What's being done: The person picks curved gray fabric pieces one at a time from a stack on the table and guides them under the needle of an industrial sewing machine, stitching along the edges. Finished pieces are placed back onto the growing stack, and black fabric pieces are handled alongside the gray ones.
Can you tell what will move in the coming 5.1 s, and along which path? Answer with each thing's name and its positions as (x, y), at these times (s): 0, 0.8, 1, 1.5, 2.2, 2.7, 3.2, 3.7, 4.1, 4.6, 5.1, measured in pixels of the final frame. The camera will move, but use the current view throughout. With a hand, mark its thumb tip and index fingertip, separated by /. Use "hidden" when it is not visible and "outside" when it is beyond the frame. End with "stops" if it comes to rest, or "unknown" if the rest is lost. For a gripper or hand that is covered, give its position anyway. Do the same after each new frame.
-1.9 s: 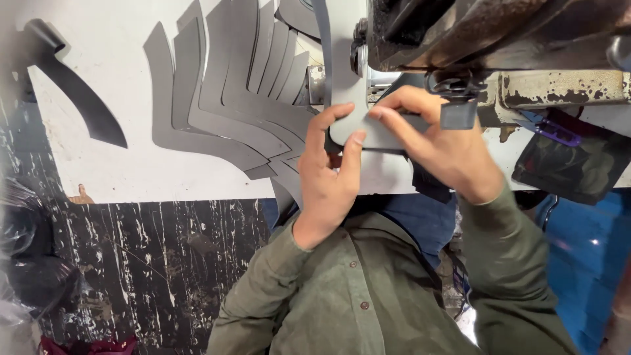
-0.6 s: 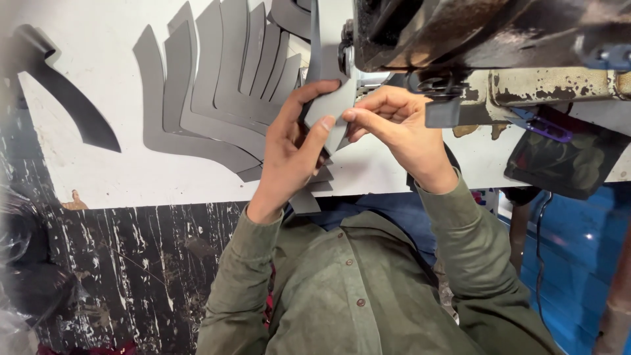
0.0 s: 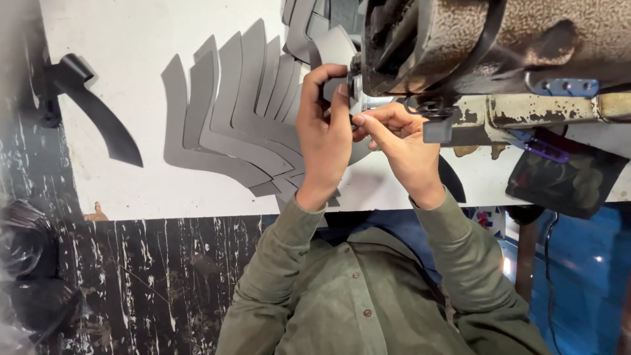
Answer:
wavy black leather strip: (94, 106) (87, 98) (143, 96) (168, 108) stops
curved gray fabric piece: (335, 47) (327, 58) (327, 58) (327, 58) (327, 58) (327, 58) (327, 58) hidden hidden hidden hidden
curved gray fabric piece: hidden hidden (230, 134) (249, 145) (324, 212) (330, 192) (321, 193) (342, 174) (339, 146) (359, 124) (339, 110)
curved black leather piece: hidden (407, 136) (413, 132) (386, 150) (306, 223) (321, 142) (317, 120) (318, 125) (322, 159) hidden hidden
left hand: (344, 88)/(343, 74) (143, 120)/(108, 110) (189, 132)/(158, 116) (239, 163)/(229, 151) (302, 161)/(326, 144) (343, 137)/(345, 114) (347, 127)/(336, 95) (340, 117)/(331, 95) (347, 156)/(334, 130) (337, 102)/(338, 83) (335, 132)/(332, 96)
right hand: (366, 121)/(360, 120) (411, 153)/(429, 141) (426, 138)/(437, 137) (394, 159)/(397, 155) (339, 233)/(339, 229) (328, 211)/(325, 208) (333, 199)/(330, 195) (353, 170)/(351, 167) (372, 139)/(372, 134) (381, 132)/(385, 128) (359, 140)/(353, 140)

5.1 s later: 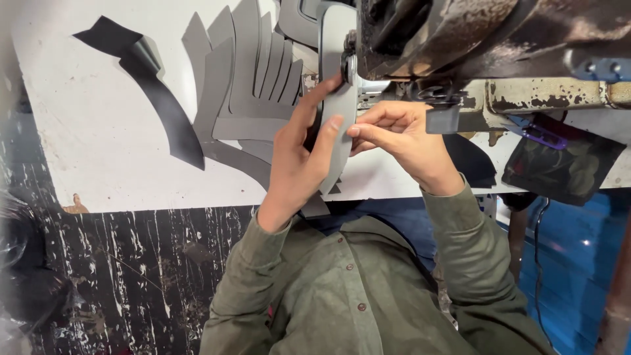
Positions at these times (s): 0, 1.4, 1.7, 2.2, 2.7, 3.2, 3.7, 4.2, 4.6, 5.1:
wavy black leather strip: (150, 87) (150, 87) (150, 87) (150, 87) (155, 107) (243, 85) stops
curved gray fabric piece: (338, 94) (326, 30) (352, 18) (328, 35) (328, 35) (328, 35) (328, 35) (328, 35) hidden hidden
curved gray fabric piece: hidden hidden hidden hidden (228, 129) (307, 135) (343, 201) (333, 183) (322, 198) (335, 179)
curved black leather piece: (408, 128) (408, 128) (408, 128) (418, 121) (375, 161) (255, 203) (245, 266) (303, 154) (310, 134) (311, 130)
pile of stitched gray and black pieces: (301, 20) (301, 20) outside hidden hidden hidden hidden hidden hidden hidden
left hand: (335, 118)/(330, 78) (321, 60)/(328, 52) outside (271, 76)/(253, 50) (203, 144)/(189, 138) (254, 179)/(258, 169) (295, 162)/(322, 141) (335, 134)/(342, 108) (342, 118)/(338, 102) (343, 110)/(333, 92)
right hand: (360, 126)/(353, 125) (487, 114)/(473, 123) (499, 130)/(504, 124) (431, 124)/(452, 118) (420, 146)/(419, 144) (337, 169)/(340, 165) (342, 229)/(339, 221) (329, 211)/(326, 207) (332, 203)/(330, 201) (349, 182)/(347, 179)

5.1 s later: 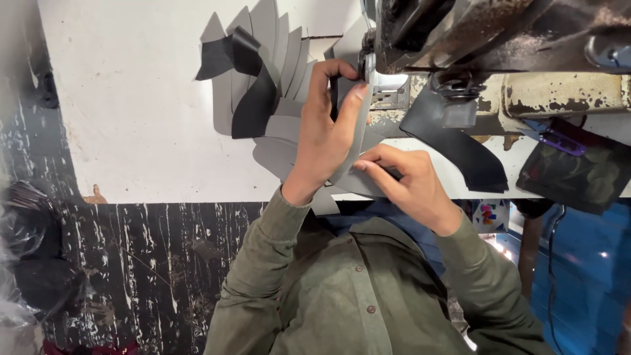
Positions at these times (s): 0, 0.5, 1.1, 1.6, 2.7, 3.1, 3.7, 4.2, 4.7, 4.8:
wavy black leather strip: (259, 75) (259, 75) (259, 75) (259, 75) (259, 75) (259, 75) (187, 79) (137, 120) stops
curved gray fabric piece: (347, 170) (354, 128) (375, 99) (354, 93) (346, 44) (343, 20) (349, 38) stops
curved gray fabric piece: hidden hidden hidden hidden hidden hidden (231, 111) (231, 111) (254, 156) (286, 151)
curved black leather piece: (335, 99) (337, 143) hidden hidden hidden hidden hidden hidden hidden hidden
curved black leather piece: (429, 123) hidden hidden hidden hidden hidden (426, 112) (427, 127) (390, 134) (340, 148)
left hand: (363, 92)/(353, 74) (368, 144)/(354, 115) (355, 69)/(355, 43) (347, 103)/(348, 67) (355, 87)/(355, 66) (358, 46)/(360, 35) (181, 119)/(178, 122) (248, 105)/(207, 91) (247, 141)/(246, 118) (271, 154)/(274, 144)
right hand: (364, 168)/(361, 165) (384, 122)/(384, 117) (389, 116)/(390, 113) (371, 122)/(366, 122) (376, 101)/(369, 100) (395, 99)/(387, 97) (449, 111)/(461, 109) (443, 131)/(446, 129) (401, 145)/(402, 138) (366, 153)/(366, 147)

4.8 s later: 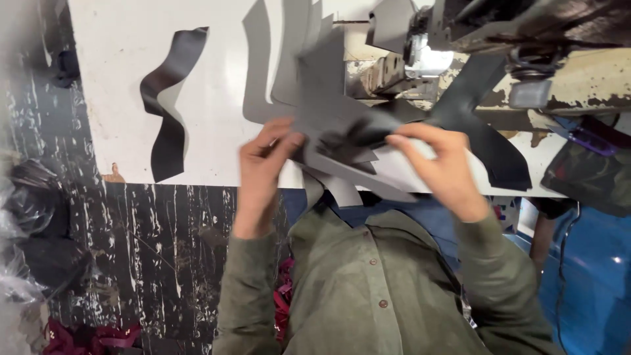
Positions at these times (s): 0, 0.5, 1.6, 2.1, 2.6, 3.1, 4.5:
curved gray fabric piece: (320, 133) (369, 189) (367, 167) (402, 138) (400, 88) (413, 80) (377, 1)
curved black leather piece: (367, 136) (349, 194) (364, 89) (372, 100) (372, 110) hidden hidden
left hand: (297, 139)/(301, 128) (349, 114)/(376, 105) (400, 94)/(394, 55) (400, 99)/(396, 64) (397, 100)/(387, 72) (393, 54)/(397, 27) (388, 42)/(387, 29)
right hand: (395, 142)/(395, 135) (382, 198)/(378, 196) (376, 172)/(374, 169) (410, 136)/(407, 133) (442, 87)/(447, 81) (423, 108)/(416, 106) (436, 92)/(427, 90)

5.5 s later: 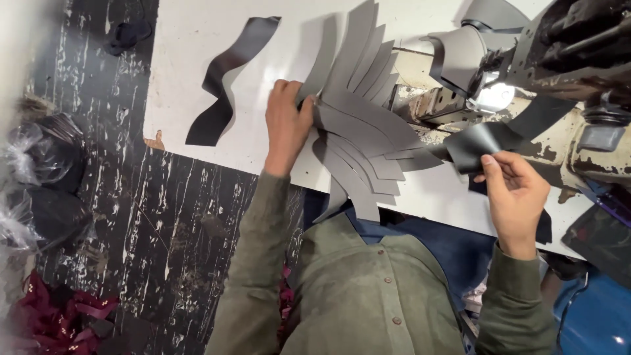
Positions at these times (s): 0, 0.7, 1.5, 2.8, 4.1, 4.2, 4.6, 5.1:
curved gray fabric piece: (308, 99) (408, 204) (403, 188) (462, 123) (473, 89) (470, 89) (484, 53) (478, 51)
curved black leather piece: (478, 146) (390, 196) (425, 116) (425, 135) hidden hidden hidden hidden
curved black leather piece: hidden (519, 154) (519, 154) hidden hidden hidden hidden (508, 143)
left hand: (310, 100)/(300, 88) (415, 131)/(440, 125) (457, 110)/(467, 94) (453, 138)/(448, 108) (448, 115)/(455, 83) (447, 113)/(453, 84) (465, 86)/(467, 71) (435, 69)/(430, 36)
right hand: (487, 162)/(488, 157) (424, 211)/(420, 204) (402, 195)/(399, 196) (490, 128)/(492, 124) (465, 130)/(455, 129) (466, 125)/(455, 125) (475, 116)/(465, 114) (513, 143)/(537, 145)

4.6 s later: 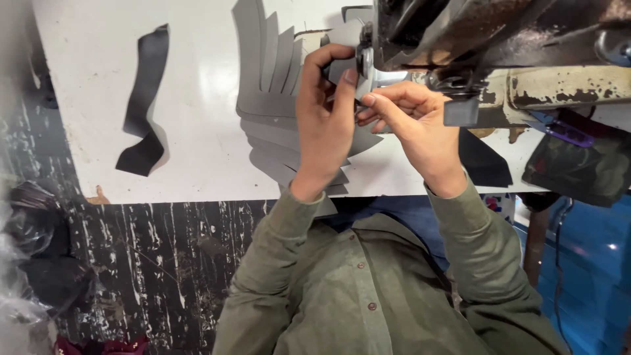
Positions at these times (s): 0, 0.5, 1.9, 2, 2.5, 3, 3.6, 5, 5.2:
curved gray fabric piece: (250, 103) (250, 103) (343, 222) (340, 222) (340, 224) (325, 200) (332, 189) (363, 104) (356, 97)
curved black leather piece: hidden (437, 106) (332, 222) (327, 228) (324, 230) (327, 119) (326, 106) (331, 79) (331, 101)
left hand: (352, 74)/(349, 57) (323, 62)/(307, 28) (326, 140)/(350, 120) (335, 137)/(354, 114) (339, 128)/(354, 103) (349, 115)/(354, 102) (361, 108)/(350, 64) (344, 72)/(348, 49) (348, 94)/(347, 62)
right hand: (375, 100)/(367, 99) (436, 108)/(459, 104) (365, 222)/(364, 221) (363, 222)/(358, 220) (357, 222)/(358, 224) (340, 201)/(340, 201) (352, 183)/(348, 178) (382, 128)/(382, 124) (370, 135)/(366, 132)

